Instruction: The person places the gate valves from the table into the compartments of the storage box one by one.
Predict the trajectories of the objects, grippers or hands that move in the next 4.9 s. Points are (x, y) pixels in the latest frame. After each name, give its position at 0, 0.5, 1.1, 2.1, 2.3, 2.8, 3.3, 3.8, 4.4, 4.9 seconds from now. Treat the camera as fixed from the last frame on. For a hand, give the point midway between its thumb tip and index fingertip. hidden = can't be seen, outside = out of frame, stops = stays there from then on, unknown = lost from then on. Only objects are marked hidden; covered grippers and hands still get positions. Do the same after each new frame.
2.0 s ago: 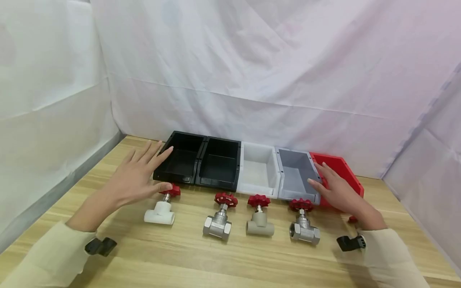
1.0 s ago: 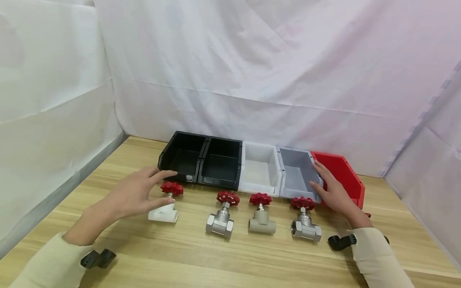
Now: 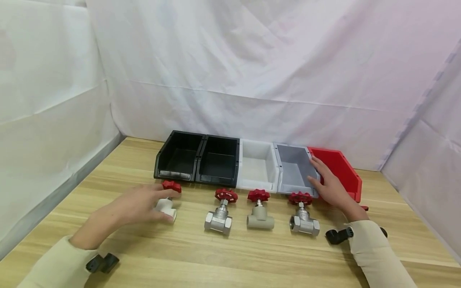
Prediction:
white plastic valve with red handwheel: (166, 204) (166, 205) (166, 205) (166, 204) (166, 204) (166, 199) (168, 185) (167, 174) (170, 166) (174, 160)
left hand: (175, 210) (175, 221) (174, 222) (171, 220) (171, 220) (172, 214) (173, 199) (173, 188) (176, 179) (180, 171)

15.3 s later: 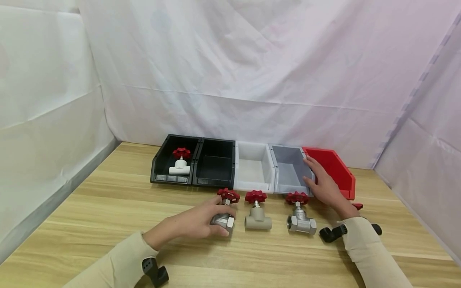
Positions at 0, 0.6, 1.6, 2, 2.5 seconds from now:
steel valve with red handwheel: (225, 214) (226, 203) (221, 174) (222, 166) (222, 159)
left hand: (233, 227) (233, 215) (229, 188) (230, 178) (231, 171)

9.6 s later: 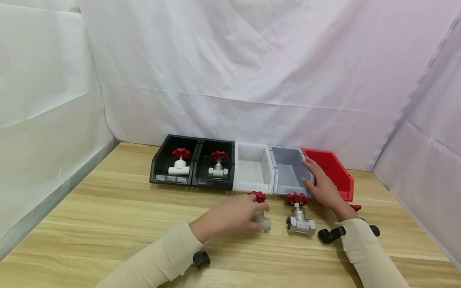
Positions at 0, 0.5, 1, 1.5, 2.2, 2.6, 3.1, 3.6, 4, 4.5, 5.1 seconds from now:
beige plastic valve with red handwheel: (258, 214) (257, 213) (257, 214) (257, 214) (258, 216) (261, 216) (262, 208) (261, 197) (261, 186) (259, 179) (260, 175)
left hand: (267, 223) (265, 228) (265, 229) (266, 229) (265, 229) (268, 231) (269, 222) (268, 211) (267, 199) (265, 192) (267, 187)

